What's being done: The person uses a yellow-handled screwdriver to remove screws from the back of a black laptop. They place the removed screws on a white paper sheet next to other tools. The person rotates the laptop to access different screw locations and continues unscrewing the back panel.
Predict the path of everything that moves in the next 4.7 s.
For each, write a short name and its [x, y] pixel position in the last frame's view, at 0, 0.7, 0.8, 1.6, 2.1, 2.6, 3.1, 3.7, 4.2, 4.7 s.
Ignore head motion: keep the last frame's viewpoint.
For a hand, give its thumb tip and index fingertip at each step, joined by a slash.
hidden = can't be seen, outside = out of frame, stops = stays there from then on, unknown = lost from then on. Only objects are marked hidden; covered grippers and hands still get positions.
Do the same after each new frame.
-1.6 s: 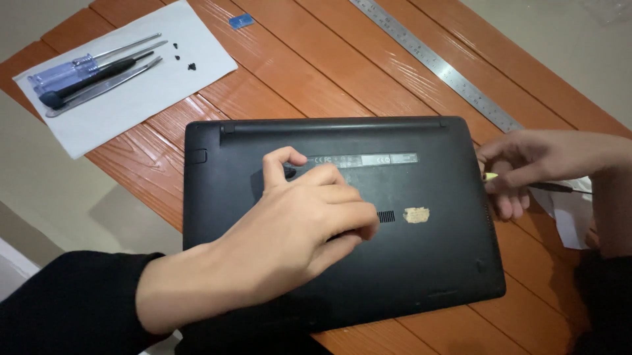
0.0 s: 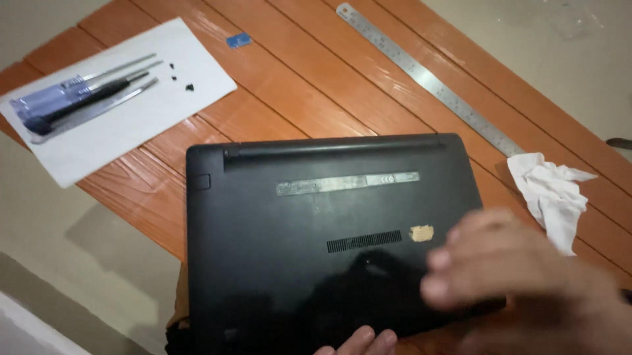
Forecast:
black laptop: [345, 241] [345, 241] [345, 241] [345, 241] [345, 241] [345, 241] [347, 238] [356, 263] [361, 266] [361, 266]
yellow-handled screwdriver: hidden [441, 274] [447, 275] [411, 310] [420, 284] [495, 199] [460, 155] hidden hidden hidden
left hand: outside/[366, 326] [289, 218]/[299, 199] [288, 216]/[297, 197] [291, 212]/[301, 196] [358, 353]/[380, 320] unknown
right hand: [451, 352]/[437, 287] [461, 281]/[419, 272] [461, 301]/[466, 280] [446, 346]/[400, 299] [438, 308]/[428, 288] [513, 182]/[507, 164] [457, 132]/[438, 112] [423, 175]/[402, 153] [429, 185]/[401, 157] [428, 186]/[402, 159]

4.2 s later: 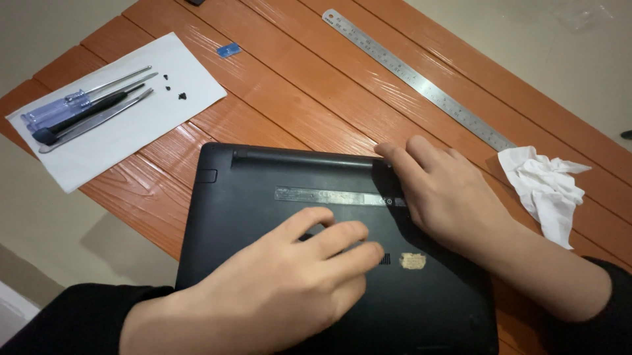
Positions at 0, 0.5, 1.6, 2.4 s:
left hand: [353, 268]/[337, 284] [378, 277]/[367, 289] [352, 265]/[345, 280] [354, 266]/[347, 279]
right hand: [412, 177]/[383, 151] [410, 178]/[384, 153] [421, 204]/[407, 185] [412, 213]/[395, 198]

